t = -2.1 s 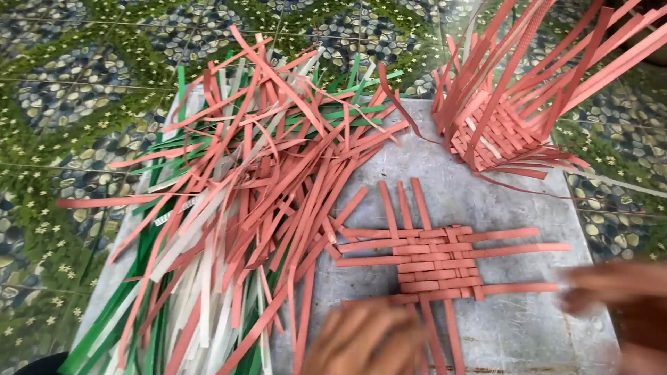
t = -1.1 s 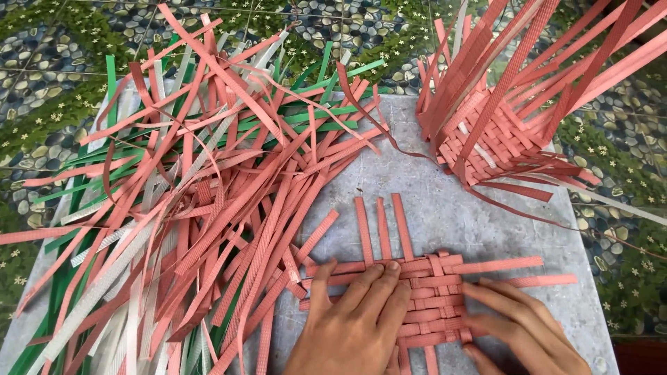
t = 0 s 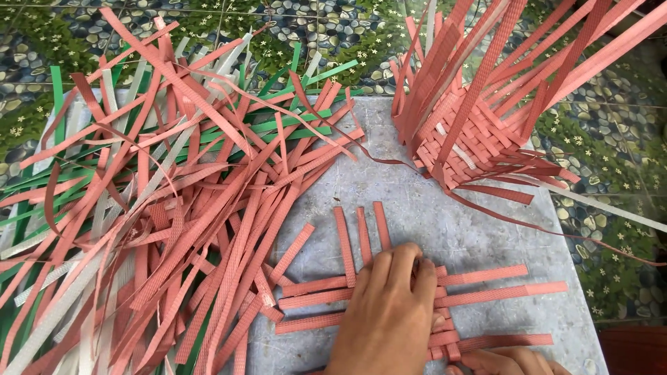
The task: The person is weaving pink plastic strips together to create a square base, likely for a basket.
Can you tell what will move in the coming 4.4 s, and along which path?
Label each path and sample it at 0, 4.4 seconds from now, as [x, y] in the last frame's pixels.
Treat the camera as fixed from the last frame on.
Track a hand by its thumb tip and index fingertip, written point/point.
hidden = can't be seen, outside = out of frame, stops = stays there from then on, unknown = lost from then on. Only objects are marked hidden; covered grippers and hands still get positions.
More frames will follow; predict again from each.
flat woven pink strip base: [419, 315] [437, 326]
left hand: [433, 302]/[427, 266] [460, 335]/[446, 280]

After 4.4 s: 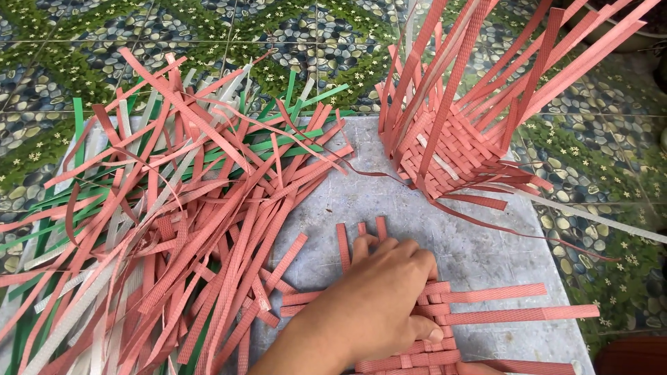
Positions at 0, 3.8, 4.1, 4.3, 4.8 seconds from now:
flat woven pink strip base: [412, 328] [406, 336] [407, 341] [407, 336] [406, 330]
left hand: [440, 339]/[427, 288] [387, 285]/[425, 295] [392, 286]/[421, 298] [390, 298]/[421, 295] [429, 346]/[442, 351]

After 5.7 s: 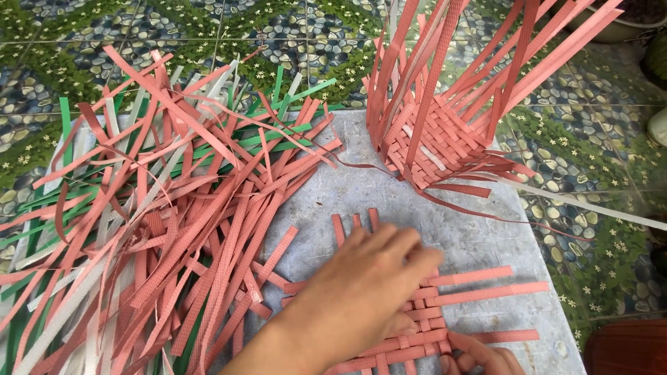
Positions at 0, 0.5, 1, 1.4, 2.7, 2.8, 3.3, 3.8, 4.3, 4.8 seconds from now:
left hand: [405, 320]/[432, 272] [390, 291]/[413, 296] [394, 280]/[421, 290] [387, 282]/[412, 287] [386, 295]/[408, 259] [393, 293]/[410, 259] [389, 283]/[411, 262] [409, 301]/[410, 285] [399, 302]/[414, 282] [411, 302]/[415, 267]
right hand: [445, 352]/[451, 334] [418, 360]/[432, 357] [437, 369]/[443, 350] [419, 335]/[432, 327] [443, 340]/[457, 312] [446, 329]/[449, 304] [446, 303]/[439, 265] [416, 319]/[445, 273] [417, 320]/[444, 279] [423, 325]/[444, 277]

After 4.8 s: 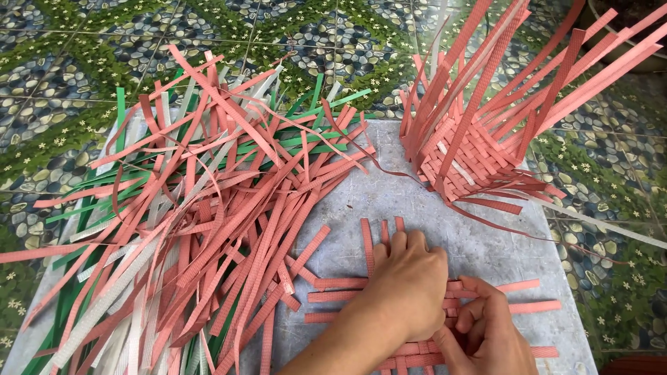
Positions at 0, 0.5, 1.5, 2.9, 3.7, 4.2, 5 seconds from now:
left hand: [429, 305]/[434, 272] [426, 297]/[436, 286] [446, 293]/[443, 289] [436, 286]/[435, 288] [387, 285]/[395, 273] [378, 284]/[401, 291] [396, 306]/[409, 289]
right hand: [437, 329]/[461, 285] [432, 324]/[459, 282] [432, 321]/[462, 273] [431, 322]/[444, 292] [429, 318]/[451, 279] [432, 320]/[444, 278] [435, 320]/[448, 271]

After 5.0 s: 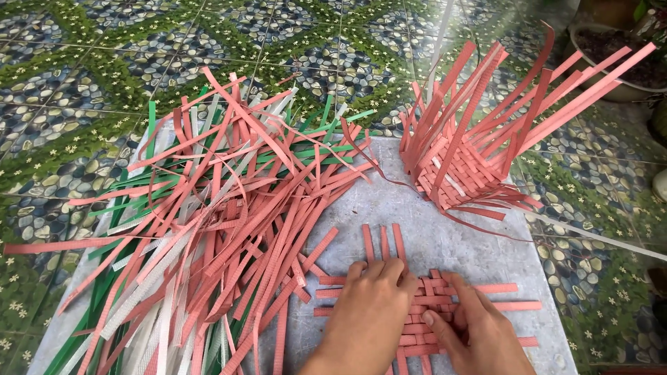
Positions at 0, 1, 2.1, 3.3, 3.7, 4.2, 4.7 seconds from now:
left hand: [396, 300]/[408, 286] [413, 338]/[428, 299] [421, 346]/[426, 335] [412, 354]/[421, 335] [415, 357]/[422, 342] [417, 353]/[421, 344] [409, 366]/[426, 340]
right hand: [431, 317]/[442, 273] [551, 345]/[572, 333] [466, 345]/[471, 357] [468, 354]/[478, 359] [466, 356]/[474, 362] [466, 352]/[477, 359] [491, 349]/[486, 352]

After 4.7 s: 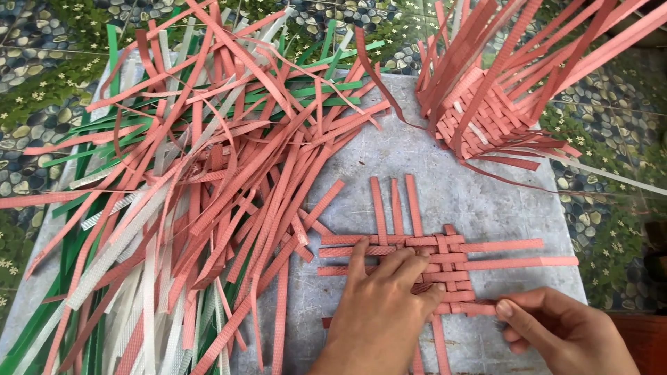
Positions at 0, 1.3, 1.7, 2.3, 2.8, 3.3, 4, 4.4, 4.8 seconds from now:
left hand: [420, 327]/[440, 301] [415, 324]/[437, 297] [412, 335]/[434, 298] [407, 320]/[442, 297] [407, 329]/[437, 298] [408, 322]/[442, 294] [417, 318]/[438, 299] stops
right hand: [505, 307]/[499, 310] [488, 318]/[473, 304] [494, 315]/[472, 306] [502, 311]/[487, 309] [499, 305]/[494, 321] [497, 298]/[508, 323] [483, 303]/[480, 316] [484, 304]/[471, 315] [488, 314]/[469, 305]

